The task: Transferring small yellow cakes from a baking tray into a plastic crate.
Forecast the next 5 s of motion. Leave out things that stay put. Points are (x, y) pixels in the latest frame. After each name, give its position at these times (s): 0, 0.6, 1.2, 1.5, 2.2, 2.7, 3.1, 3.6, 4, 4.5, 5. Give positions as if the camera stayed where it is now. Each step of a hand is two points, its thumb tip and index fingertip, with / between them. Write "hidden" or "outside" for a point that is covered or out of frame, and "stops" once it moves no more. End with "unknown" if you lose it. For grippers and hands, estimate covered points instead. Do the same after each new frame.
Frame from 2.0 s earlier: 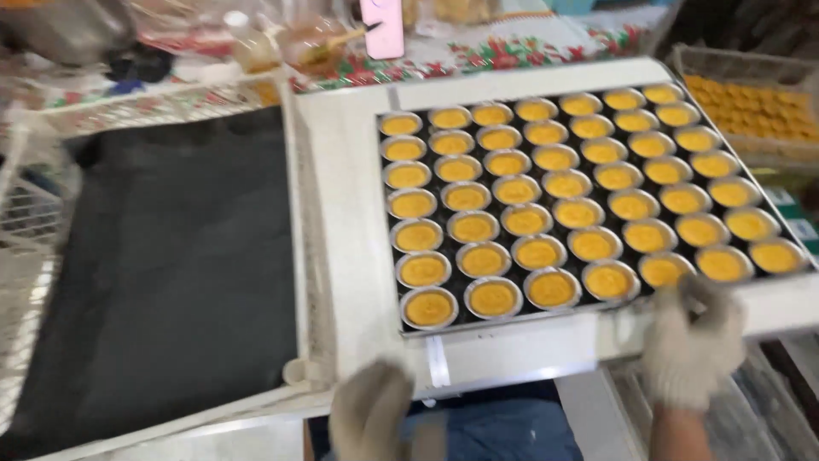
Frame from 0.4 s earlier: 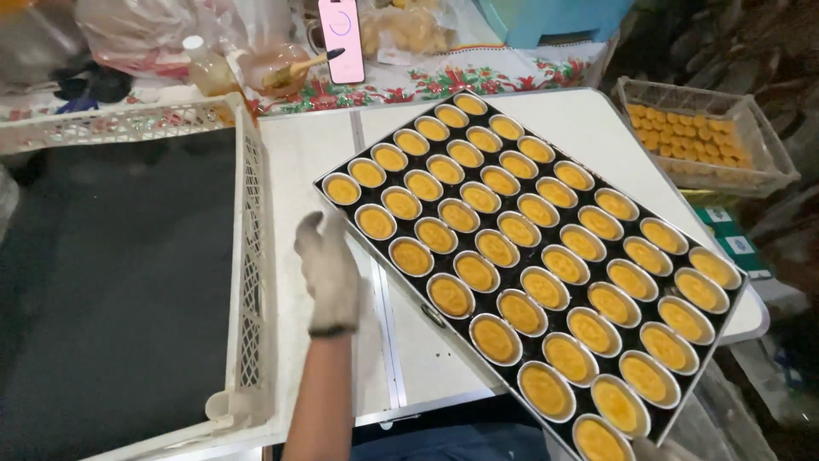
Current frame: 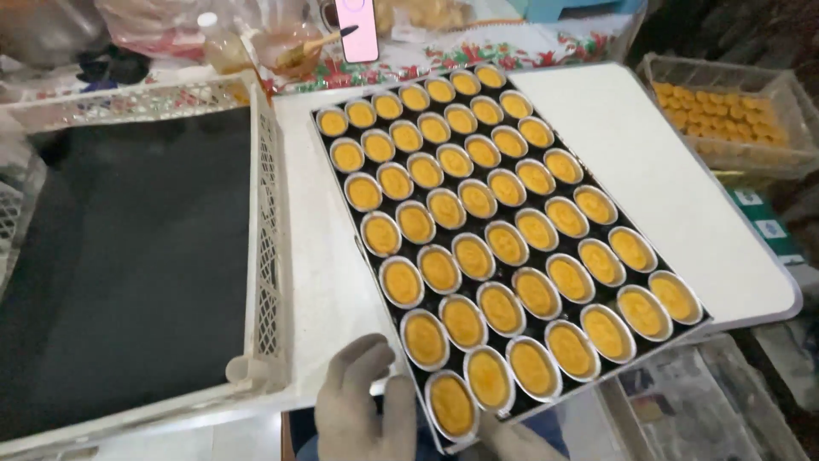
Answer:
handful of yellow cakes: hidden hidden hidden hidden hidden (510, 311) (500, 314) (487, 318) (504, 349) (515, 372) (517, 372)
pair of yellow cakes: hidden hidden hidden hidden hidden (433, 375) (429, 379) (410, 389) (416, 383) (416, 391) (420, 393)
left hand: (400, 370)/(392, 352) (379, 373)/(337, 344) (388, 379)/(383, 366) (384, 387)/(379, 375) (424, 381)/(423, 353) (430, 392)/(413, 387) (429, 384)/(411, 387) (404, 396)/(424, 385) (404, 396)/(402, 383) (405, 401)/(406, 391) (409, 407)/(413, 387)

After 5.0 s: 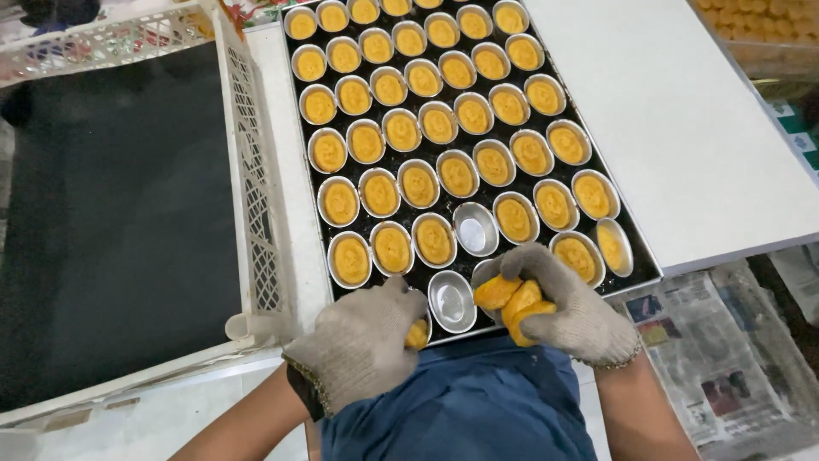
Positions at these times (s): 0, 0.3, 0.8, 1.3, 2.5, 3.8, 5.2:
handful of yellow cakes: (514, 307) (515, 307) (516, 310) (382, 317) hidden hidden hidden
pair of yellow cakes: (416, 334) (404, 327) (402, 344) (180, 379) hidden hidden hidden
handful of yellow cakes: hidden hidden hidden hidden (458, 233) (554, 209) (448, 331)
handful of yellow cakes: hidden hidden hidden hidden hidden (409, 246) (166, 334)
left hand: (406, 348)/(409, 328) (392, 343)/(409, 311) (398, 360)/(420, 334) (233, 390)/(168, 328) (355, 269)/(357, 261) (402, 259)/(407, 238) (199, 324)/(117, 317)
right hand: (525, 326)/(504, 280) (520, 326)/(504, 279) (521, 331)/(502, 281) (386, 329)/(356, 282) (455, 240)/(458, 230) (550, 226)/(556, 197) (455, 363)/(424, 307)

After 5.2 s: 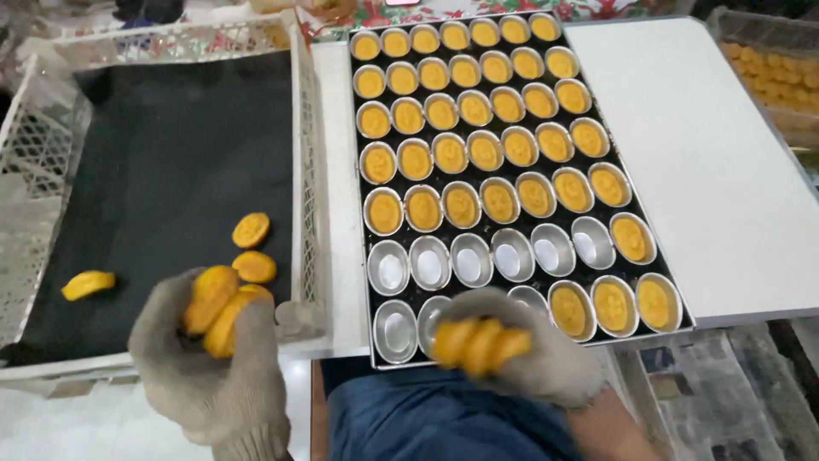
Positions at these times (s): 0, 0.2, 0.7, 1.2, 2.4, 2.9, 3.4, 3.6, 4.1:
handful of yellow cakes: (479, 346) (338, 393) hidden hidden hidden hidden hidden hidden hidden
left hand: (254, 305)/(185, 288) (177, 298)/(101, 297) (187, 306)/(136, 288) (587, 325)/(577, 322) (427, 180)/(413, 225) (395, 192)/(381, 194) (384, 200)/(385, 186) (392, 204)/(389, 198) (400, 213)/(399, 210)
right hand: (483, 378)/(457, 320) (353, 414)/(300, 360) (512, 287)/(524, 235) (613, 315)/(605, 284) (732, 286)/(743, 294) (655, 316)/(653, 282) (676, 316)/(645, 283) (658, 326)/(644, 297) (633, 306)/(637, 296)

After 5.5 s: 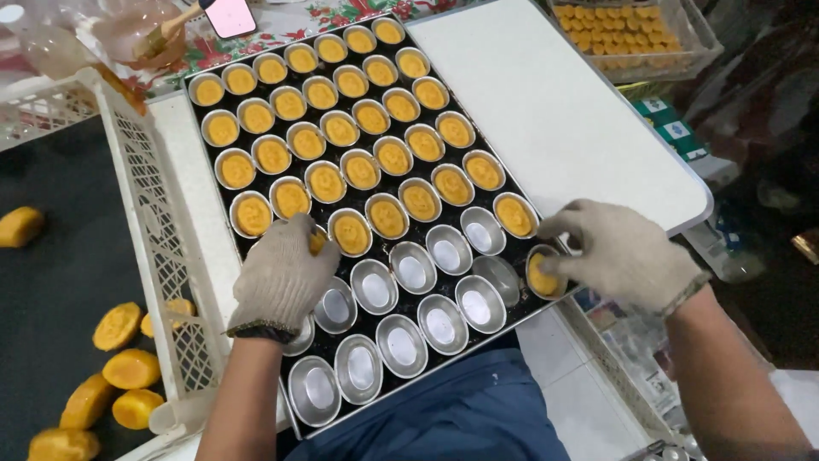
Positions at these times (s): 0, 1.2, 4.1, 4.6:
handful of yellow cakes: (316, 241) (362, 232) hidden hidden
left hand: (331, 250)/(317, 241) (356, 245)/(349, 230) unknown
right hand: (537, 262)/(533, 233) (467, 205)/(476, 180) (563, 257)/(570, 228) (540, 272)/(543, 260)

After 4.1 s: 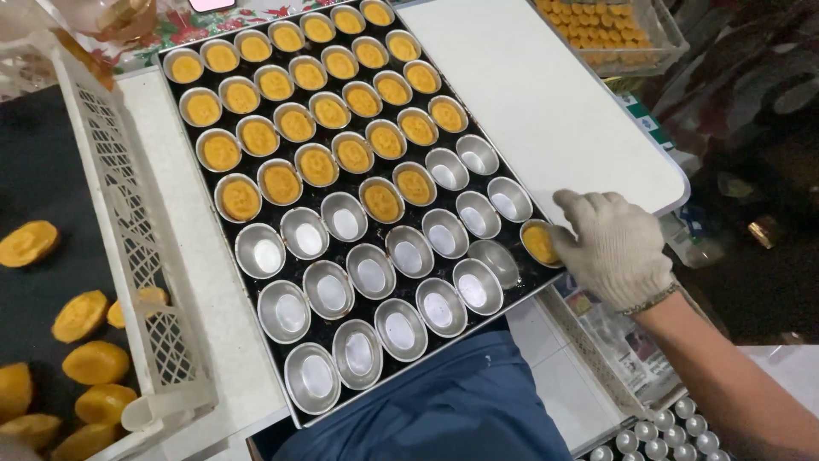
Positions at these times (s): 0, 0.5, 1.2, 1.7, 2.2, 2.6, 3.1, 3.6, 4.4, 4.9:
small yellow oval cake: (540, 243) (532, 250) (569, 208) hidden hidden hidden hidden hidden hidden hidden
oval metal mold: (495, 264) (495, 264) (495, 264) (502, 254) (509, 254) stops
handful of yellow cakes: hidden hidden hidden hidden hidden (418, 126) (433, 117) (404, 126) (376, 142) hidden
handful of yellow cakes: hidden hidden hidden hidden (388, 197) hidden hidden hidden (281, 182) (274, 178)
right hand: (547, 238)/(553, 210) (527, 253)/(528, 241) (562, 214)/(546, 204) (487, 259)/(491, 254) (403, 197)/(409, 188) (407, 151)/(411, 127) (416, 131)/(437, 96) (413, 142)/(400, 123) (358, 140)/(347, 117) (335, 170)/(366, 139)

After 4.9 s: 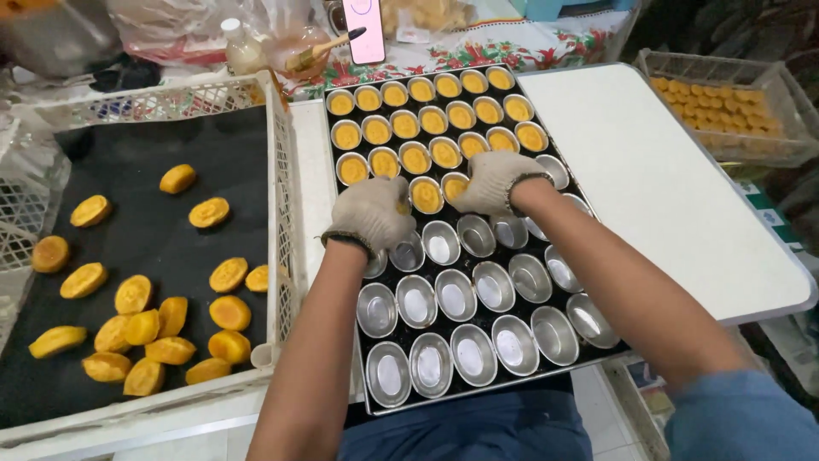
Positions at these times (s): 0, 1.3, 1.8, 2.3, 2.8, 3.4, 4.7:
handful of yellow cakes: hidden hidden (427, 206) (457, 182) (484, 160) (530, 127) (505, 127)
left hand: (403, 209)/(403, 196) (184, 271)/(116, 282) (189, 284)/(131, 288) (178, 291)/(136, 275) (440, 200)/(443, 196) (445, 199)/(442, 201) (367, 169)/(364, 149)
right hand: (449, 207)/(477, 185) (217, 154)/(173, 176) (428, 202)/(424, 204) (462, 201)/(460, 200) (485, 155)/(484, 137) (528, 135)/(528, 126) (514, 145)/(507, 120)

